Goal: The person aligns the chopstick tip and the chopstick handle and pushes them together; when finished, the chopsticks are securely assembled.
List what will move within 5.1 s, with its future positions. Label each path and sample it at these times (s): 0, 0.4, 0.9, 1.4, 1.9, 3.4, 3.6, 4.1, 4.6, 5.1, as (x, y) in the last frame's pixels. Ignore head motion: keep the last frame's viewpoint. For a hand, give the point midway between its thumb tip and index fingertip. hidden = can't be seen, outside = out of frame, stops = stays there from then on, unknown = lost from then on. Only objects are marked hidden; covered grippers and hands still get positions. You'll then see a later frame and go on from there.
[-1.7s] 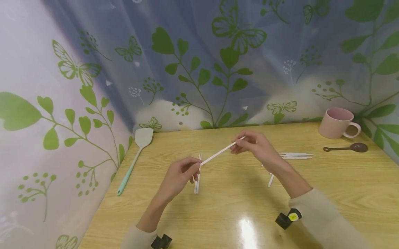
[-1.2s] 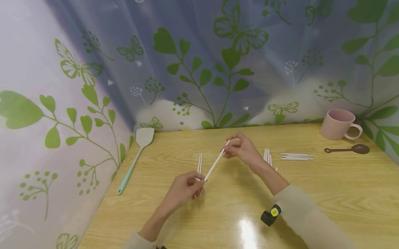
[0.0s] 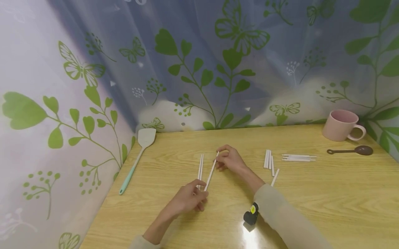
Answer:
assembled white chopstick: (211, 172) (209, 172) (206, 173) (207, 173) (205, 178) stops
white chopstick handle: (266, 158) (266, 158) (266, 158) (266, 158) (266, 158) (266, 158) (266, 158) (264, 157) (258, 156) (255, 155)
white chopstick tip: (296, 156) (296, 156) (296, 156) (296, 156) (296, 156) (296, 156) (296, 156) (294, 156) (296, 154) (286, 144)
left hand: (207, 185) (208, 185) (208, 187) (207, 186) (224, 177) (261, 158) (261, 158) (256, 157) (253, 160) (248, 156)
right hand: (216, 153) (213, 154) (212, 154) (212, 156) (233, 152) (289, 149) (291, 150) (289, 152) (290, 150) (281, 142)

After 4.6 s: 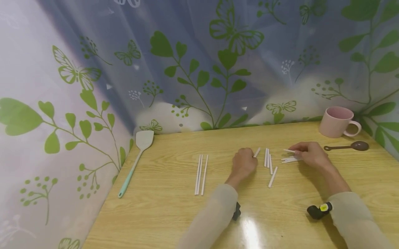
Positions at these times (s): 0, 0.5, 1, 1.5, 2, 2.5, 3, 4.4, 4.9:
white chopstick handle: (256, 155) (252, 153) (234, 157) (217, 156) (206, 156) (204, 157) (206, 157) stops
white chopstick tip: (293, 151) (282, 142) (274, 146) (260, 144) (243, 147) (237, 149) (240, 148) (238, 149) (237, 149)
left hand: (251, 159) (246, 155) (231, 155) (218, 155) (209, 155) (208, 156) (209, 157) (217, 157) (215, 157)
right hand: (287, 148) (278, 140) (269, 144) (257, 143) (242, 147) (236, 149) (237, 150) (234, 152) (233, 152)

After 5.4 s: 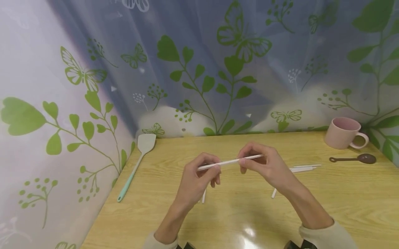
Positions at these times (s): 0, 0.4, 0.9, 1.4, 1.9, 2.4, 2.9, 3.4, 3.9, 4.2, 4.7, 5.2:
white chopstick handle: (215, 165) (217, 159) (211, 177) (212, 193) (211, 195) (210, 196) (209, 197) (207, 200) (210, 202) stops
white chopstick tip: (247, 158) (240, 151) (227, 156) (221, 166) (218, 169) (215, 169) (213, 171) stops
left hand: (219, 163) (209, 161) (206, 180) (209, 193) (211, 197) (212, 198) (212, 198) (212, 198) (212, 195) (220, 186) (241, 169) (256, 166)
right hand: (238, 158) (236, 151) (224, 151) (221, 157) (218, 159) (215, 159) (215, 160) (213, 162) (217, 162) (231, 161) (267, 156) (292, 156)

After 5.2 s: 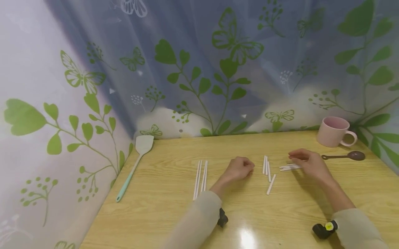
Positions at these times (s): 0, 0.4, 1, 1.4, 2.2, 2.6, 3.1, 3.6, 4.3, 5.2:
white chopstick handle: (264, 165) (264, 165) (262, 163) (259, 163) (248, 164) (243, 163) (228, 165) (210, 160) (211, 158) (214, 159)
white chopstick tip: (294, 165) (294, 165) (294, 165) (297, 163) (297, 155) (285, 153) (269, 156) (254, 153) (241, 149) (237, 151)
left hand: (251, 164) (258, 164) (255, 164) (252, 164) (243, 167) (238, 163) (226, 162) (211, 158) (213, 156) (219, 158)
right hand: (285, 154) (292, 158) (294, 160) (293, 162) (291, 153) (278, 152) (262, 157) (248, 154) (239, 149) (237, 154)

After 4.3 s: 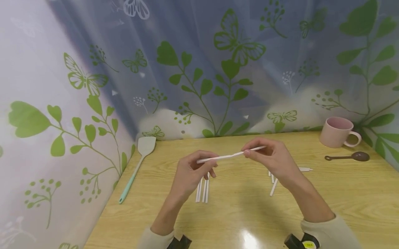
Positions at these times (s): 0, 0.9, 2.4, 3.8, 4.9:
white chopstick handle: (214, 159) (218, 160) (220, 160) (218, 191) (214, 186)
white chopstick tip: (249, 151) (249, 154) (252, 151) (223, 168) (218, 167)
left hand: (216, 158) (222, 159) (221, 158) (217, 196) (217, 196)
right hand: (242, 150) (240, 155) (247, 150) (222, 159) (217, 161)

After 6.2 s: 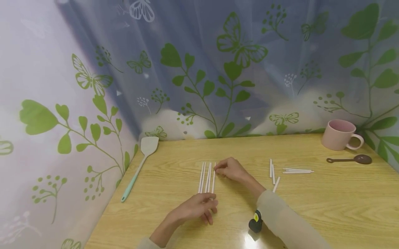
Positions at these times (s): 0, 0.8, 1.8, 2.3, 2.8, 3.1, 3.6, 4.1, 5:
white chopstick handle: (271, 168) (271, 168) (271, 168) (271, 167) (264, 166) (263, 168) (254, 164) (226, 162) (212, 172)
white chopstick tip: (297, 169) (297, 169) (297, 169) (295, 169) (297, 168) (299, 166) (288, 155) (274, 156) (249, 163)
left hand: (216, 195) (235, 180) (263, 166) (266, 168) (257, 168) (256, 169) (247, 166) (225, 161) (217, 170)
right hand: (216, 168) (254, 157) (288, 163) (291, 167) (291, 168) (292, 165) (280, 155) (264, 156) (240, 164)

